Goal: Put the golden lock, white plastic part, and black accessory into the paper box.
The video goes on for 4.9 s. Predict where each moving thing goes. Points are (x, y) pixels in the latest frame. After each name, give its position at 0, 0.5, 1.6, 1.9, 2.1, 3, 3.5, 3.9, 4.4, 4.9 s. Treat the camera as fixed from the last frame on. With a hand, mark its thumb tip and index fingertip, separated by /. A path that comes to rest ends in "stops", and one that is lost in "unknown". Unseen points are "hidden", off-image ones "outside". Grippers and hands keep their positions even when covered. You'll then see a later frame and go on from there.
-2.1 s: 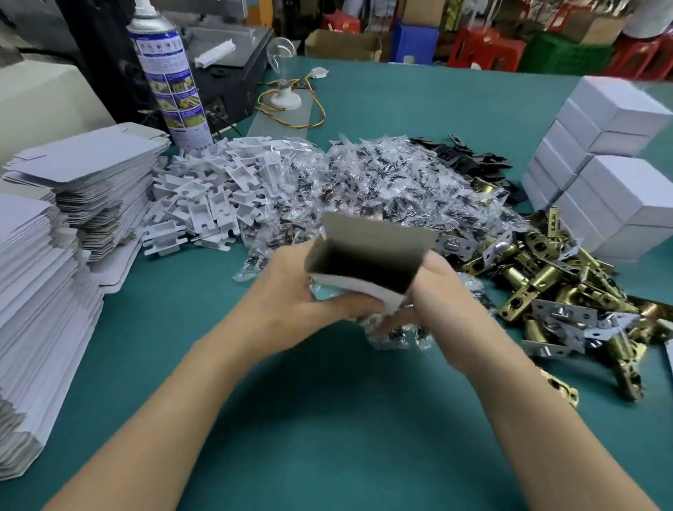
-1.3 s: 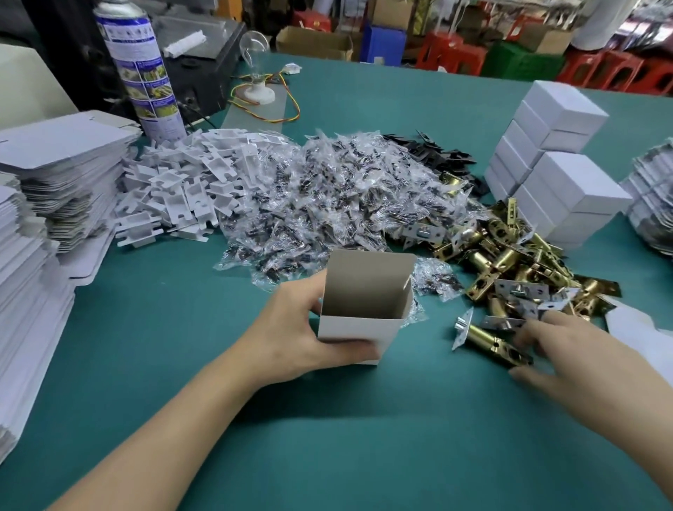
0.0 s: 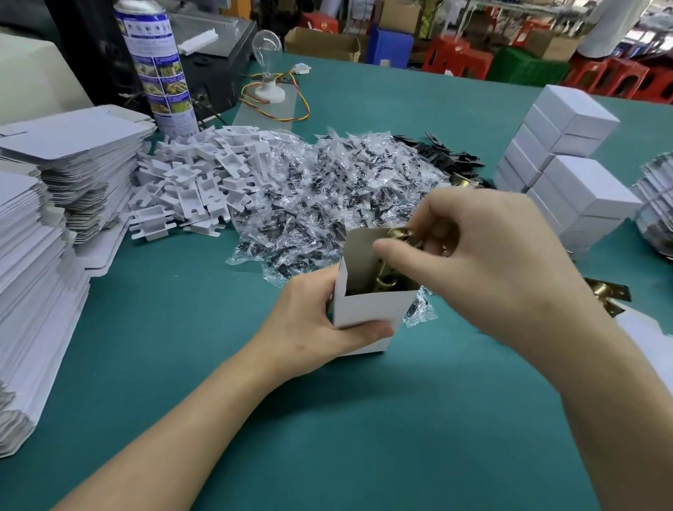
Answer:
golden lock latch: (391, 266) hidden hidden hidden hidden hidden hidden hidden (378, 316) (377, 317)
white plastic part: (203, 227) (203, 227) (202, 217) (193, 205) (248, 198) hidden hidden hidden hidden hidden
left hand: (388, 322)/(371, 303) (384, 325)/(376, 300) (212, 223)/(204, 203) (201, 203)/(197, 191) (237, 181)/(249, 169) unknown
right hand: (380, 239)/(416, 247) (396, 236)/(413, 248) (356, 352)/(364, 294) (355, 349)/(363, 293) (356, 347)/(361, 292) (357, 346)/(364, 291) (361, 348)/(364, 293) (479, 191)/(470, 191) (450, 156)/(447, 157) (457, 165)/(459, 164)

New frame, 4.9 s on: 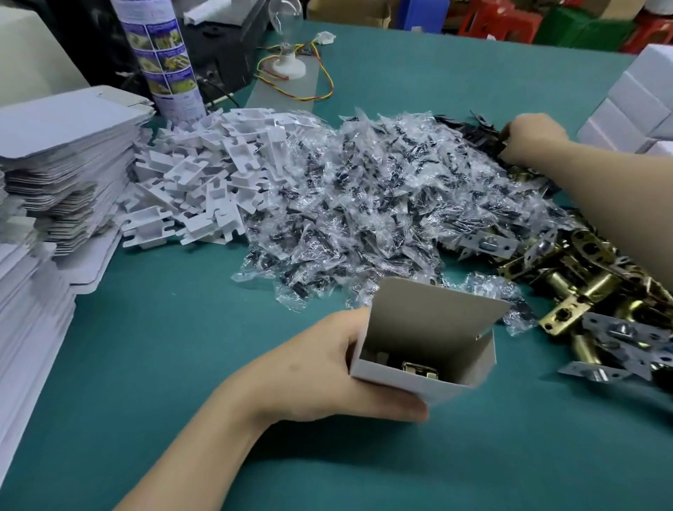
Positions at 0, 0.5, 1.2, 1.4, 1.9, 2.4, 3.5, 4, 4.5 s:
white cardboard box: (425, 348) (424, 345) (412, 339) (412, 339) (411, 347) (403, 339) (405, 334) (420, 344) (418, 345)
golden lock latch: (420, 371) (418, 369) hidden hidden hidden hidden hidden (418, 342) (420, 342)
black strike plate: hidden hidden hidden hidden (518, 206) (409, 290) hidden hidden hidden
left hand: (438, 405)/(419, 339) (437, 396)/(424, 335) (407, 400)/(412, 352) (414, 403)/(419, 348) (432, 398)/(440, 341) (425, 359)/(420, 327) (433, 375)/(428, 330) (435, 399)/(432, 352) (437, 396)/(435, 355)
right hand: (511, 152)/(513, 150) (509, 157)/(514, 146) (536, 130)/(508, 125) (495, 116)/(479, 111) (529, 155)/(547, 136) (389, 248)/(391, 211) (437, 333)/(428, 319) (496, 285)/(483, 276) (457, 347)/(477, 316)

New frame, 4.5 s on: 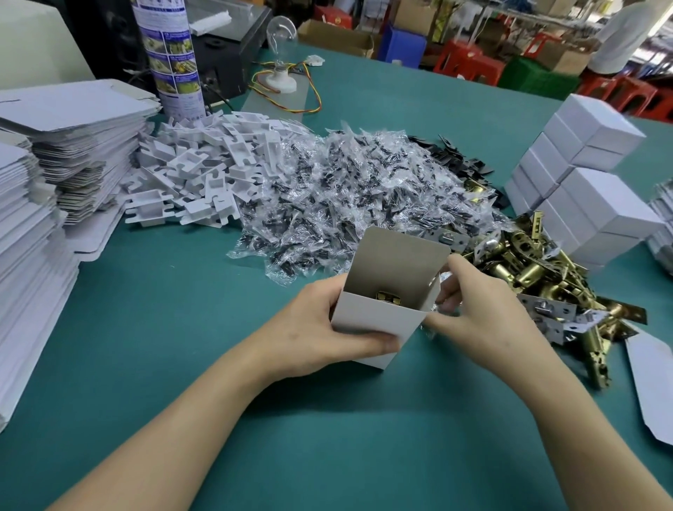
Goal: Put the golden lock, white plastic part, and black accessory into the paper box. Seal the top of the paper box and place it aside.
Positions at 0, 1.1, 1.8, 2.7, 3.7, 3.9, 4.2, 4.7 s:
white cardboard box: (386, 300) (383, 295) (373, 301) (373, 300) (374, 296) (374, 297) (376, 297) (370, 298)
small clear bag of screws: (435, 319) (457, 209) hidden hidden hidden hidden hidden hidden
left hand: (400, 340)/(399, 306) (397, 332)/(394, 308) (394, 334)/(386, 316) (367, 271)/(364, 247) (362, 263)/(363, 260) (362, 267)/(365, 264) (363, 265)/(365, 262) (357, 262)/(359, 257)
right hand: (419, 319)/(434, 290) (454, 247)/(478, 172) (393, 279)/(373, 271) (408, 276)/(396, 261) (401, 250)/(393, 230) (395, 262)/(392, 232) (413, 230)/(383, 229) (405, 237)/(378, 239)

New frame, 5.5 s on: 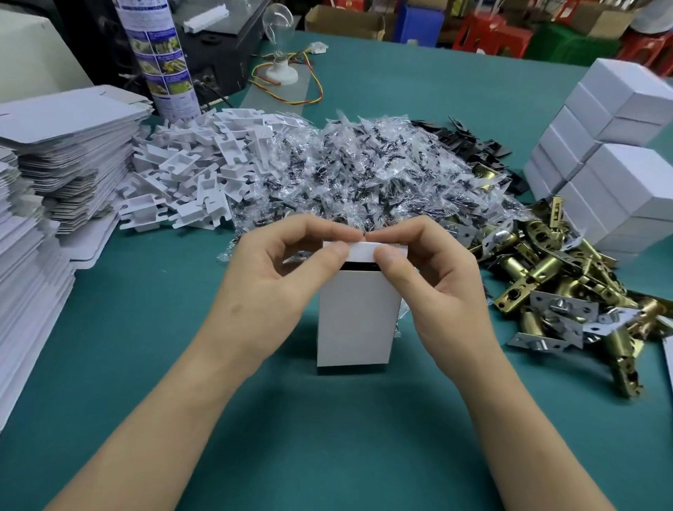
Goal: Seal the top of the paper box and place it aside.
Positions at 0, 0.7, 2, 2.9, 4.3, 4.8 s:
white cardboard box: (359, 306) (356, 311) (357, 313) (359, 314) (397, 235) outside
left hand: (345, 246)/(363, 238) (332, 258)/(353, 251) (339, 285)/(350, 258) (345, 270)/(347, 250) (399, 345)/(325, 200) (402, 351)/(352, 214)
right hand: (379, 249)/(370, 246) (384, 267)/(371, 255) (383, 272)/(373, 265) (375, 272)/(372, 268) (376, 267)/(432, 207) outside

